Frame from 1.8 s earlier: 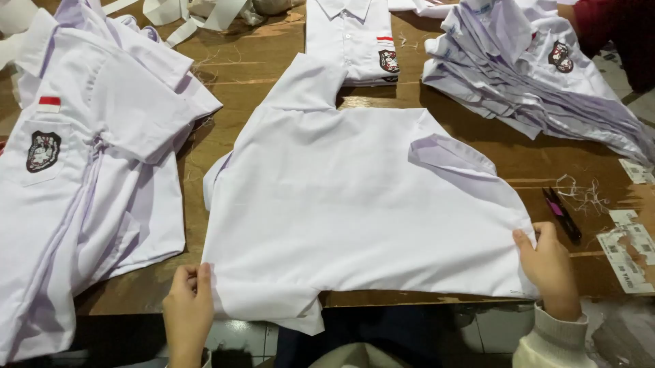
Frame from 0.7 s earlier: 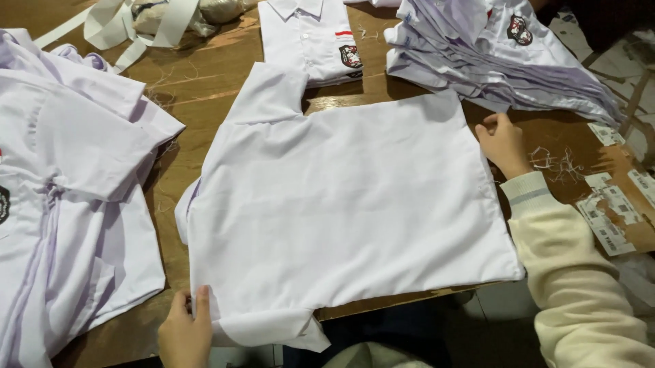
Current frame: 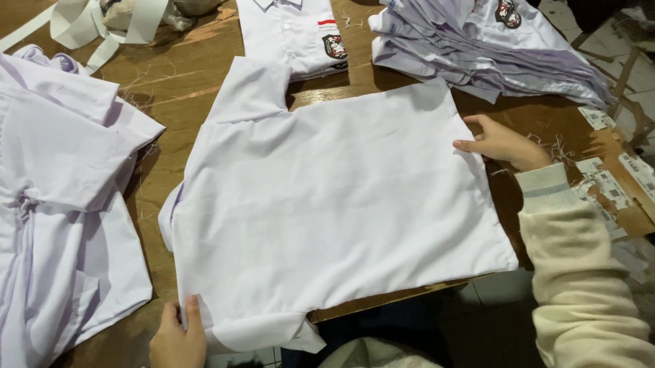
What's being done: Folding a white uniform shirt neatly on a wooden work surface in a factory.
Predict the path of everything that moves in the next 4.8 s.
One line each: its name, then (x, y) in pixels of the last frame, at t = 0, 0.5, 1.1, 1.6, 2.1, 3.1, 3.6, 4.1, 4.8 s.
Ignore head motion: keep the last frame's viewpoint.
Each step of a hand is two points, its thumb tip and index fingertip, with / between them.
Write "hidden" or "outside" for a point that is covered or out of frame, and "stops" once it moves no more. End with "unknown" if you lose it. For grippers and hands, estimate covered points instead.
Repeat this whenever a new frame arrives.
left hand: (191, 298)/(188, 312) (194, 298)/(189, 310) (197, 300)/(190, 312) (197, 300)/(190, 311) (195, 303)/(185, 304) (184, 302)/(184, 321) (228, 270)/(209, 250) (253, 266)/(230, 236) (251, 277)/(231, 247)
right hand: (453, 144)/(467, 120) (467, 148)/(484, 148) (472, 167)/(472, 157) (474, 167)/(483, 151) (470, 160)/(483, 146) (505, 250)/(513, 257) (377, 231)/(394, 188) (457, 207)/(485, 178) (428, 255)/(447, 216)

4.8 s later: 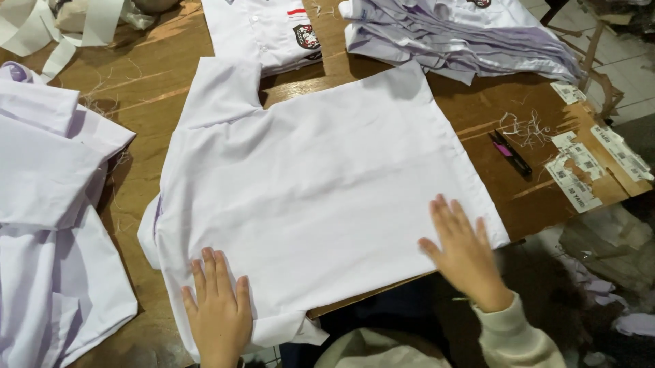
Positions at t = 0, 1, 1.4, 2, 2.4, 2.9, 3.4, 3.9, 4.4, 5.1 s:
left hand: (241, 280)/(217, 252) (231, 271)/(212, 242) (236, 270)/(210, 242) (234, 272)/(208, 244) (233, 273)/(207, 245) (233, 273)/(207, 246) (233, 273)/(207, 246) (209, 285)/(197, 257) (222, 287)/(196, 260) (225, 289)/(197, 262)
right hand: (416, 241)/(432, 201) (333, 244)/(344, 189) (369, 226)/(371, 189) (342, 265)/(337, 224) (453, 186)/(493, 163) (426, 212)/(437, 179) (354, 251)/(350, 213) (431, 212)/(461, 175) (451, 217)/(463, 183) (438, 233)/(454, 196)

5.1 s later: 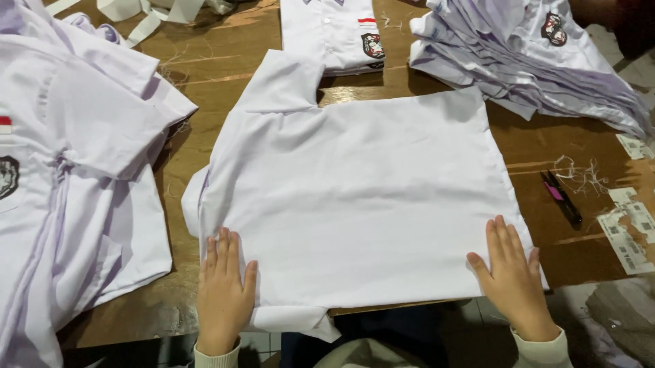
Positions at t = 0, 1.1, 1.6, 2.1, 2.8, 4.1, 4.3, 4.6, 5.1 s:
white short-sleeved uniform shirt: (356, 200) (349, 203) (341, 188) (342, 183) (341, 186) (354, 181) stops
left hand: (253, 263)/(232, 232) (196, 231)/(193, 234) (216, 271)/(211, 287) (219, 273)/(214, 292) (214, 276)/(210, 288) (212, 171)/(205, 166) (217, 154)/(206, 157) (210, 150)/(211, 156) (216, 135)/(218, 146)
right hand: (469, 255)/(492, 221) (380, 145)/(390, 119) (236, 111)/(222, 107) (237, 106)/(239, 103) (227, 151)/(223, 138) (243, 128)/(231, 119) (244, 128)/(229, 120) (246, 130)/(232, 120) (247, 128)/(240, 127)

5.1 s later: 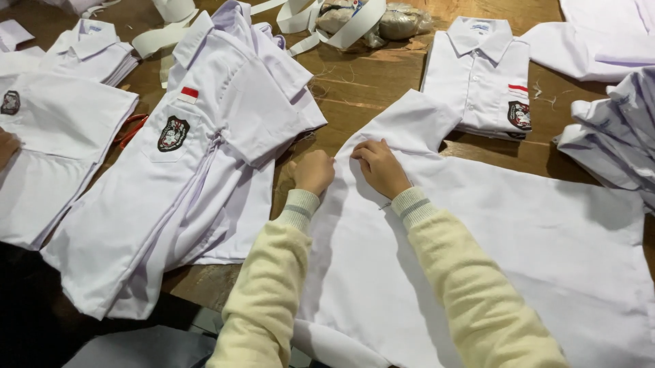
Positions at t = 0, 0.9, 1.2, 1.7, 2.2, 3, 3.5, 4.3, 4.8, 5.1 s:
white short-sleeved uniform shirt: (450, 250) (455, 262) (449, 260) (443, 258) (439, 258) (434, 254) (451, 260) (468, 277) (454, 270) (457, 272)
left hand: (332, 159)/(329, 168) (371, 168)/(378, 150) (383, 181)/(376, 158) (381, 180)/(374, 157) (379, 170)/(370, 151) (424, 170)/(428, 150) (374, 227)/(367, 200) (341, 279)/(336, 235) (331, 310)/(327, 269) (271, 315)/(267, 318)
right hand: (360, 161)/(354, 158) (377, 190)/(374, 163) (472, 198)/(475, 175) (587, 200)/(598, 184) (561, 201)/(578, 186) (570, 204)/(595, 190) (543, 268)/(569, 242) (602, 354)/(648, 316) outside outside

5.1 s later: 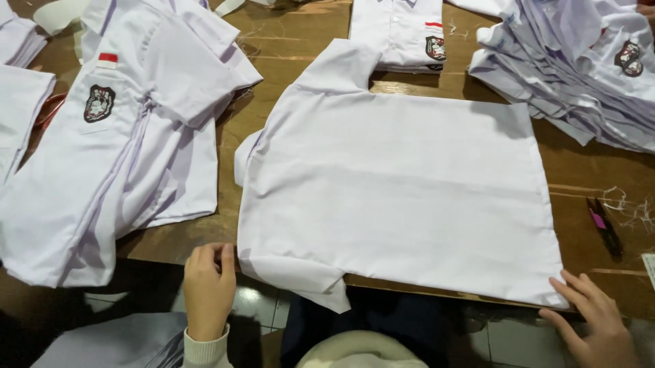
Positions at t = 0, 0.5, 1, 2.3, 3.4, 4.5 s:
white short-sleeved uniform shirt: (389, 182) (385, 182) (384, 183) (385, 165) (389, 163) (385, 167)
left hand: (229, 248)/(226, 254) (232, 259)/(226, 257) (232, 270)/(235, 245) (255, 181)/(249, 192) (374, 235)/(380, 207) (250, 226)/(269, 207)
right hand: (547, 313)/(551, 277) (576, 312)/(570, 312) (563, 301)/(556, 289) (550, 214)/(554, 225) (367, 233)/(379, 197) (496, 226)/(518, 203)

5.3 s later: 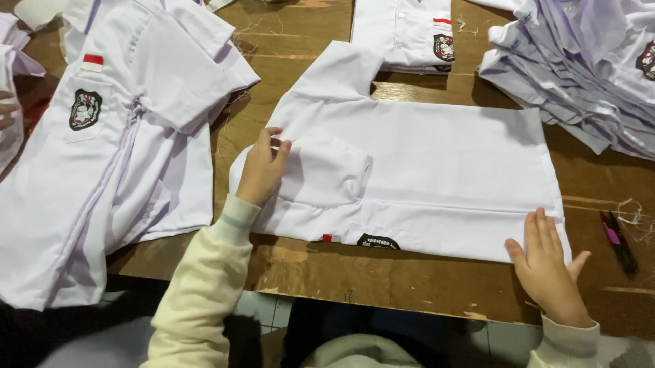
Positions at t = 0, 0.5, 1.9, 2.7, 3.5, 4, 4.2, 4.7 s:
left hand: (286, 143)/(281, 134) (303, 184)/(301, 170) (326, 181)/(328, 158) (332, 127)/(315, 127) (331, 186)/(337, 175) (333, 220)/(328, 184) (334, 222)/(329, 185) (364, 252)/(372, 230)
right hand: (508, 237)/(531, 212) (379, 167)/(380, 157) (335, 190)/(333, 163) (337, 192)/(337, 162) (342, 215)/(339, 178) (462, 240)/(476, 205) (512, 241)/(538, 208) (454, 249)/(469, 205)

